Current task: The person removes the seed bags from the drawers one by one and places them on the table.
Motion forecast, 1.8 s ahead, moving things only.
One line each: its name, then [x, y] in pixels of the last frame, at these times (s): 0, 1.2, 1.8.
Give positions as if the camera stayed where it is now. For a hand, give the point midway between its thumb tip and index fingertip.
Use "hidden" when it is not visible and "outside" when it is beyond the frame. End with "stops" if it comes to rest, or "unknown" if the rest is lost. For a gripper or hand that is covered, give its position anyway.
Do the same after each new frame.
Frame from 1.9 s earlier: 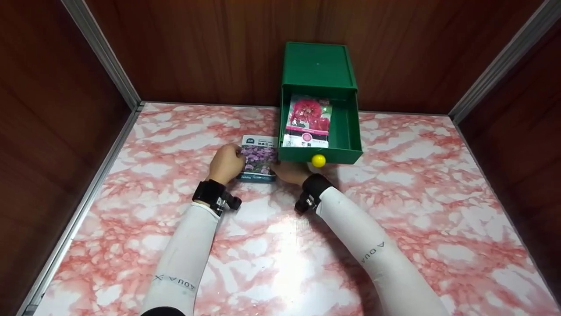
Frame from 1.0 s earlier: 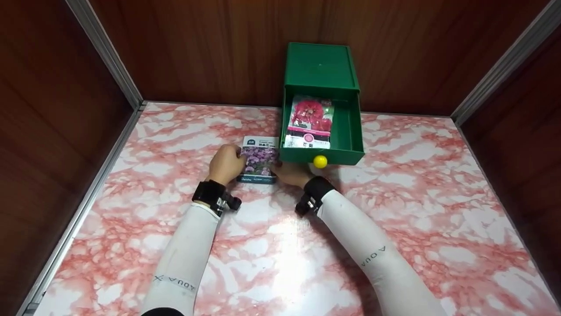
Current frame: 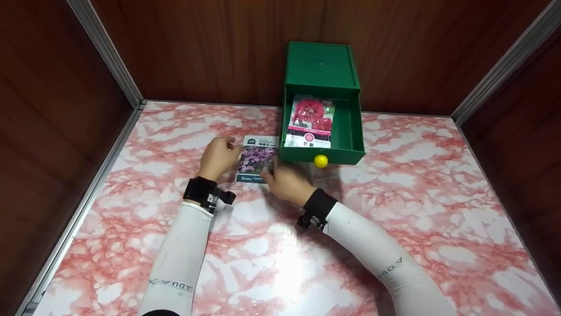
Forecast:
left hand: [244, 140] [258, 105] [289, 99]
right hand: [270, 164] [285, 128] [334, 107]

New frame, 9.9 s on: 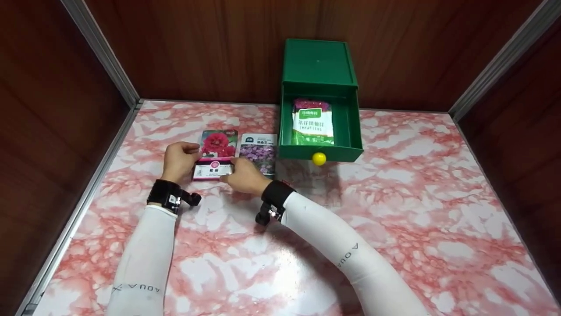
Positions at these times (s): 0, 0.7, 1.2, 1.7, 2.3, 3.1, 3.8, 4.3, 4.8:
left hand: [206, 148] [205, 147] [205, 148] [209, 135] [223, 113] [267, 100] [311, 110] [311, 122] [313, 127]
right hand: [228, 170] [229, 168] [229, 167] [221, 157] [259, 122] [321, 107] [332, 115] [333, 123] [335, 125]

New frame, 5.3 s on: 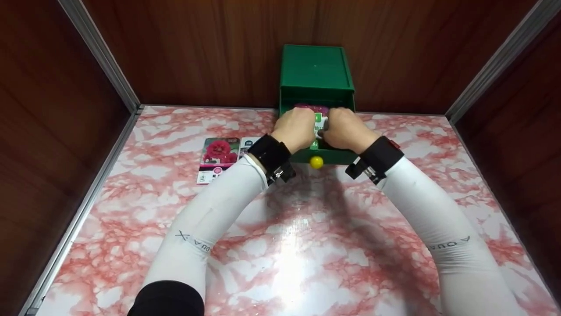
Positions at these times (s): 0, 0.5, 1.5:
left hand: [314, 130] [309, 122] [299, 113]
right hand: [331, 128] [335, 119] [329, 114]

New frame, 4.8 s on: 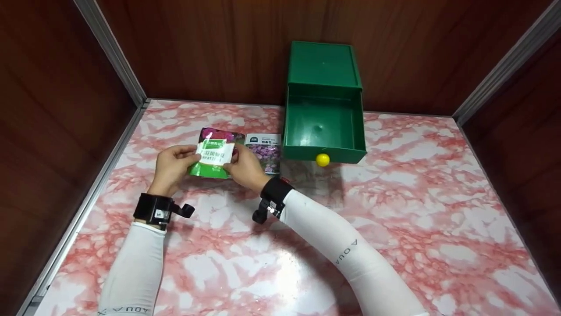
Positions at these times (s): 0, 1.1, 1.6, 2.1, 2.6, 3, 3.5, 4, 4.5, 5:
green and white seed bag: [215, 153] [190, 154] [185, 152] [187, 153] [189, 153] [190, 155] stops
left hand: [204, 149] [180, 150] [175, 148] [173, 151] [175, 151] [174, 150] [185, 134] [213, 117] [245, 103] [273, 92]
right hand: [232, 153] [227, 163] [228, 167] [229, 166] [230, 164] [226, 162] [220, 160] [246, 152] [292, 152] [324, 156]

